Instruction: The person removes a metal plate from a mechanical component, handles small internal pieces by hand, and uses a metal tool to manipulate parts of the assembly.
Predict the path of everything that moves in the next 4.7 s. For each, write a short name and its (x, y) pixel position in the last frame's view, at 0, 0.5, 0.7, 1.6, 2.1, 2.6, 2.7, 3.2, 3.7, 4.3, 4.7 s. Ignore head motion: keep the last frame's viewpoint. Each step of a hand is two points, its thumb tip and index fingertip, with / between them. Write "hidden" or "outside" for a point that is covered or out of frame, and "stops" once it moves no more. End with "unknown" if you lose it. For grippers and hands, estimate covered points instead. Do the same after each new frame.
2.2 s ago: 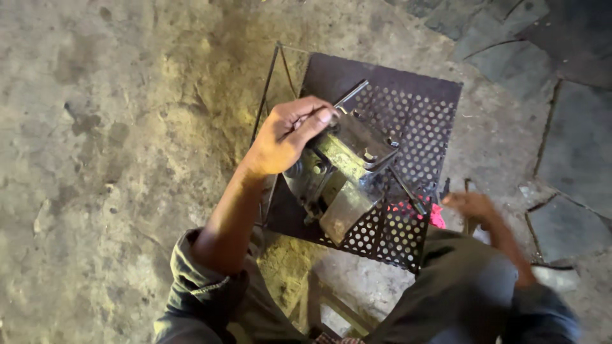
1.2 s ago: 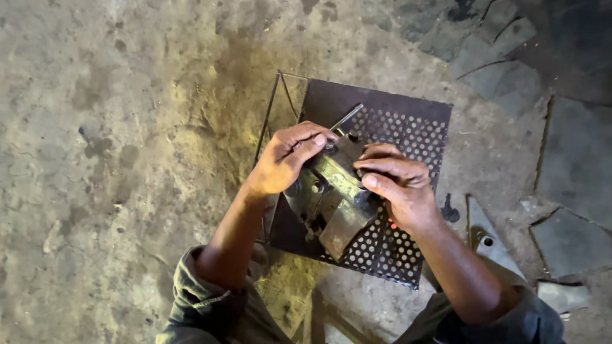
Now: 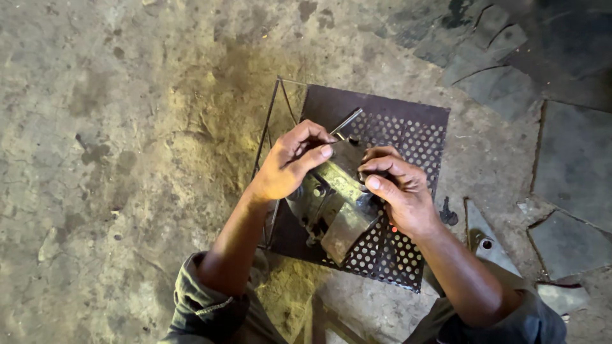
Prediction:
right hand: (369, 182)/(361, 172) (369, 186)/(360, 171) (369, 185)/(359, 175) (372, 182)/(359, 173) (372, 182)/(361, 171) (368, 185)/(358, 178) (367, 185)/(358, 178) (366, 184)/(360, 175) (406, 158)/(398, 151) (390, 164)/(391, 159) (389, 167)/(385, 158)

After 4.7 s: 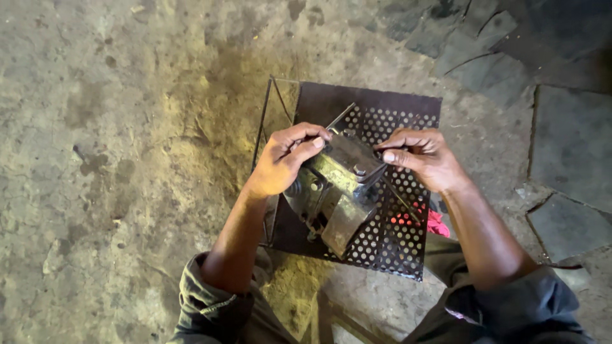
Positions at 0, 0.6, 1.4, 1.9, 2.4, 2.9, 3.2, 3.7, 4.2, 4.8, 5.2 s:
metal gearbox housing: (334, 189) (334, 189) (334, 189) (334, 189) (334, 189) (334, 189) (352, 159) (342, 160) (336, 156) stops
hex cover bolt: (359, 170) (359, 170) (359, 170) (359, 170) (359, 170) (359, 170) (379, 134) (358, 132) (339, 123) stops
hex cover bolt: (326, 144) (325, 141) (336, 114) (336, 114) (336, 114) (336, 114) (343, 113) (325, 115) (312, 112) (306, 117) (304, 120)
left hand: (320, 143)/(327, 140) (322, 138)/(328, 136) (315, 139)/(319, 130) (328, 169)/(318, 152) (326, 163)/(321, 148) (295, 147)/(291, 129) (319, 169)/(306, 151) (306, 150)/(296, 137) (293, 135)/(290, 135) (287, 138)/(293, 133) (291, 142)/(294, 137)
right hand: (385, 158)/(381, 149) (382, 149)/(391, 153) (391, 140)/(395, 141) (410, 135)/(410, 134) (389, 164)/(394, 158) (401, 137)/(401, 139) (408, 148)/(383, 123) (373, 139)/(365, 118) (378, 115)/(371, 112) (349, 172)/(326, 143) (359, 189)/(353, 178)

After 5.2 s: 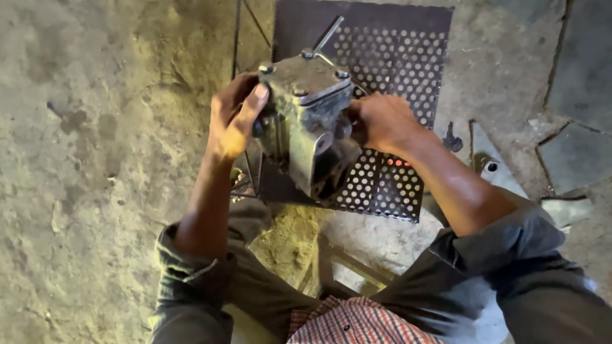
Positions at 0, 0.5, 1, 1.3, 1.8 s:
metal gearbox housing: (306, 124) (295, 117) stops
small flat metal plate: hidden (397, 97) (383, 133) (379, 217) (375, 196)
hex cover bolt: (300, 92) (295, 75) (295, 75) (295, 75) hidden
hex cover bolt: (266, 68) (262, 44) (262, 44) hidden hidden
left hand: (262, 90)/(269, 79) (245, 81)/(237, 63) (313, 136)/(313, 111) (352, 204)/(365, 181) (332, 120)/(329, 94)
right hand: (355, 135)/(348, 122) (407, 109)/(406, 96) (402, 143)/(399, 127) (380, 216)/(370, 195) (373, 210)/(376, 189)

